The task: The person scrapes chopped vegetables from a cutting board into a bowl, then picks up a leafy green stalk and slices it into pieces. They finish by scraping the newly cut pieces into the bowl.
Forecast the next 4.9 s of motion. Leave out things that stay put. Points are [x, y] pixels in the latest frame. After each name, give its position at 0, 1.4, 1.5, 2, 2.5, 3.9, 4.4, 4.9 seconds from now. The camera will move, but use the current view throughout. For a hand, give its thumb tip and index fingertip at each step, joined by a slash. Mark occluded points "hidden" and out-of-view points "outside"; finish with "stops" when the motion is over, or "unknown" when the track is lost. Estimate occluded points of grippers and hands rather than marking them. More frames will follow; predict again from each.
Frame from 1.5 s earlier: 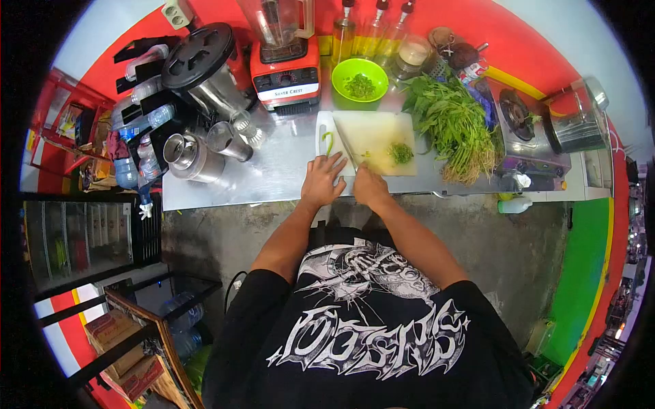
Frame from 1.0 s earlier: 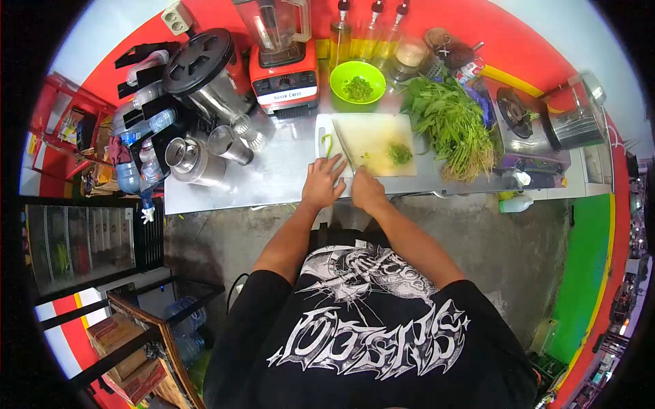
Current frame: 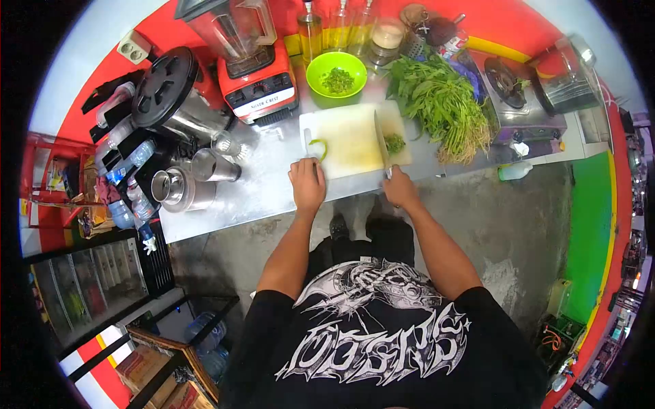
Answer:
kitchen knife: [383, 146] [367, 146] [366, 145] [364, 141] [359, 138] [354, 146] stops
single green vegetable stalk: [324, 147] [345, 159] stops
left hand: [318, 164]/[318, 160] [328, 173]/[329, 167] [325, 174]/[327, 164] [317, 163]/[311, 155] stops
right hand: [385, 179]/[393, 171] [370, 176]/[378, 171] [372, 174]/[379, 174] [375, 169]/[379, 165] [372, 168]/[375, 165] [361, 176]/[368, 170] [363, 180]/[368, 173] [363, 183]/[368, 173]

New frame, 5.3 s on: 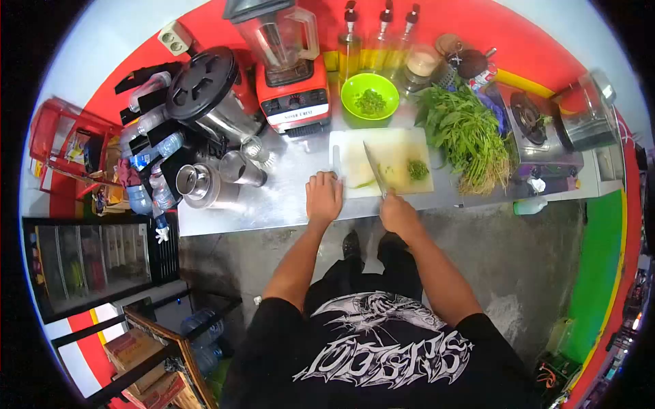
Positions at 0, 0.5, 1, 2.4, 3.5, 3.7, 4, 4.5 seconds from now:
kitchen knife: [376, 172] [376, 175] [377, 179] [367, 172] [363, 169] [386, 169] [399, 167] [385, 170]
single green vegetable stalk: [366, 184] [363, 182] [363, 184] [363, 186] [360, 185] [366, 185] [380, 175] [380, 180]
left hand: [340, 180]/[336, 175] [357, 209]/[359, 188] [357, 209]/[359, 186] [357, 208]/[359, 186] [358, 208]/[360, 186] [361, 202]/[367, 184] [377, 184]/[384, 175] [377, 180]/[379, 177]
right hand: [386, 202]/[393, 193] [386, 207]/[390, 200] [382, 209]/[389, 205] [375, 202]/[380, 198] [374, 199]/[378, 192] [391, 196]/[399, 190] [403, 192]/[410, 186] [396, 203]/[400, 198]

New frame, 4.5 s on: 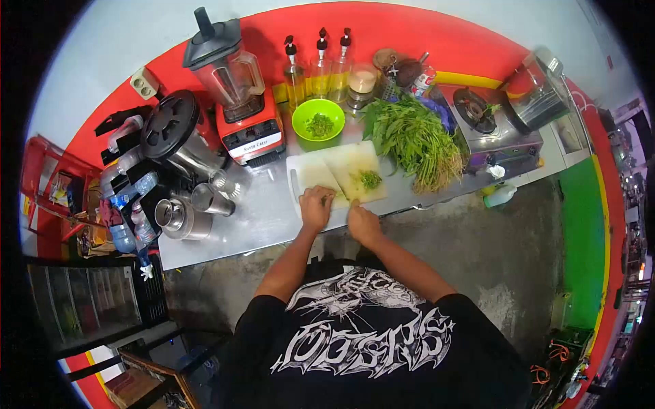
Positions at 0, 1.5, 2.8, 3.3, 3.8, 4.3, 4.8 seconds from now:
left hand: [333, 194]/[334, 191] [332, 194]/[332, 192] [326, 198]/[329, 194] [326, 195]/[327, 195] [326, 196]/[327, 195] [324, 198]/[321, 196] [320, 200]/[319, 198]
right hand: [354, 212]/[358, 208] [347, 210]/[351, 206] [346, 213]/[349, 207] [345, 212]/[348, 207] [345, 212]/[348, 204] [345, 211]/[345, 204] [342, 214]/[342, 208]

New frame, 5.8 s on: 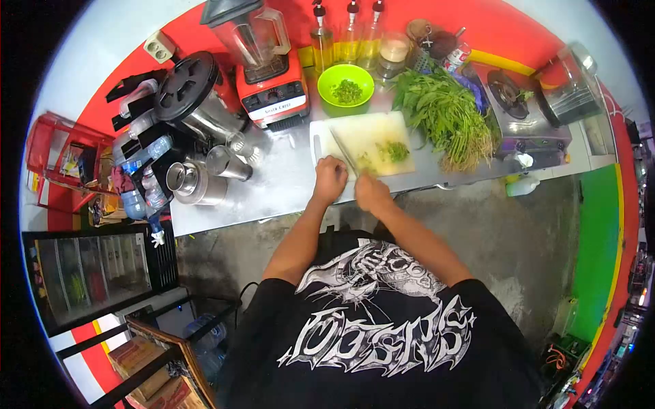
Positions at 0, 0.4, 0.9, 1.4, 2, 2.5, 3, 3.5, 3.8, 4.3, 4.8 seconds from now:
white plastic cutting board: [362, 146] [362, 146] [362, 146] [362, 146] [362, 146] [362, 146] [362, 146] [362, 146] [363, 147] [356, 157] [345, 165]
kitchen knife: [345, 153] [345, 154] [343, 154] [341, 154] [343, 157] [356, 162] [349, 145] [370, 158] [387, 156] [385, 166] [403, 157]
small pile of chopped greens: [396, 151] [396, 151] [396, 151] [396, 151] [396, 151] [396, 151] [396, 151] [396, 151] [397, 153] [390, 154] [384, 157]
left hand: [344, 167]/[343, 165] [344, 166]/[343, 165] [343, 167]/[341, 166] [341, 168]/[340, 167] [339, 166]/[340, 158] [339, 166]/[337, 161] [338, 168]/[336, 163] [319, 154]/[308, 155] [318, 156]/[309, 156] [314, 169]/[317, 169] [308, 193]/[308, 183]
right hand: [362, 185]/[366, 178] [361, 184]/[366, 179] [357, 181]/[361, 178] [360, 184]/[362, 180] [359, 183]/[365, 178] [369, 186]/[377, 183] [365, 170]/[367, 165] [380, 184]/[387, 179] [396, 179]/[405, 178] [398, 190]/[406, 188] [415, 181]/[424, 189]

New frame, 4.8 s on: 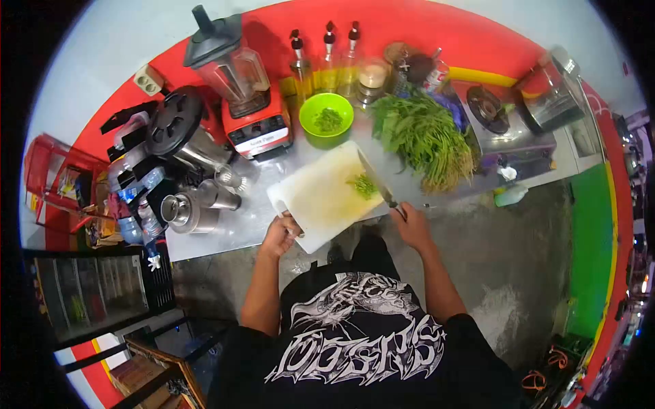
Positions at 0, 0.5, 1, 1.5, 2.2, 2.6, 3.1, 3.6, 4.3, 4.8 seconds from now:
white plastic cutting board: [326, 194] [332, 170] [331, 152] [333, 150] [335, 149] [335, 152] [336, 151] [355, 156] [367, 145] [356, 142]
kitchen knife: [381, 185] [366, 143] [358, 138] [357, 132] [344, 120] [340, 116] [340, 106] [333, 106] [337, 111] [359, 120]
small pile of chopped greens: [363, 185] [362, 149] [341, 121] [339, 118] [331, 120] [329, 114] hidden hidden hidden hidden
left hand: [292, 223]/[292, 212] [306, 219]/[304, 204] [327, 198]/[319, 188] [337, 193]/[328, 183] [337, 190]/[331, 183] [340, 189]/[331, 180] [339, 193]/[329, 178] [343, 195]/[344, 185] [336, 166]/[347, 171] [317, 163]/[328, 167]
right hand: [392, 207]/[402, 214] [385, 156]/[391, 162] [385, 142]/[384, 142] [383, 127]/[375, 121] [366, 113]/[357, 108] [362, 110]/[353, 104] [362, 104]/[362, 105] [351, 108]/[352, 110] [355, 113]/[356, 111] [382, 125]/[382, 124]

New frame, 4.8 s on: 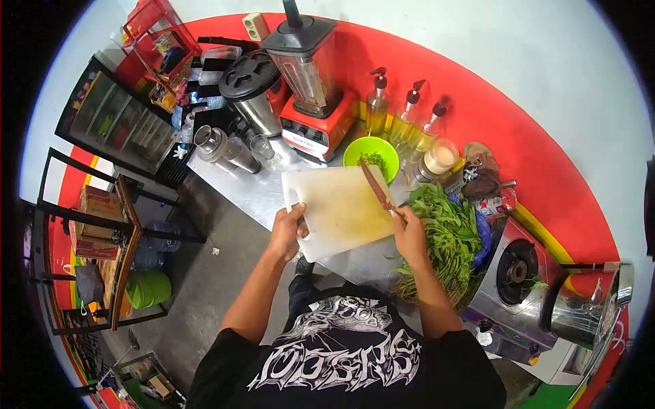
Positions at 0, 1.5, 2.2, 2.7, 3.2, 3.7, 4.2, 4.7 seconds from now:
white plastic cutting board: [340, 211] [343, 215] [328, 204] [314, 205] [314, 204] [314, 225] [320, 227] [333, 219]
kitchen knife: [380, 191] [387, 197] [393, 194] [391, 187] [393, 200] [374, 250] [364, 242] [374, 230]
left hand: [304, 200]/[310, 209] [306, 205]/[309, 215] [302, 198]/[307, 210] [287, 199]/[292, 210] [288, 187]/[290, 197] [303, 202]/[297, 211] [308, 196]/[313, 198] [320, 219]/[320, 185]
right hand: [394, 212]/[397, 210] [407, 226]/[402, 203] [410, 205]/[412, 195] [413, 198]/[414, 193] [414, 226]/[414, 226] [374, 278]/[385, 274] [356, 268]/[371, 262] [364, 253]/[382, 249]

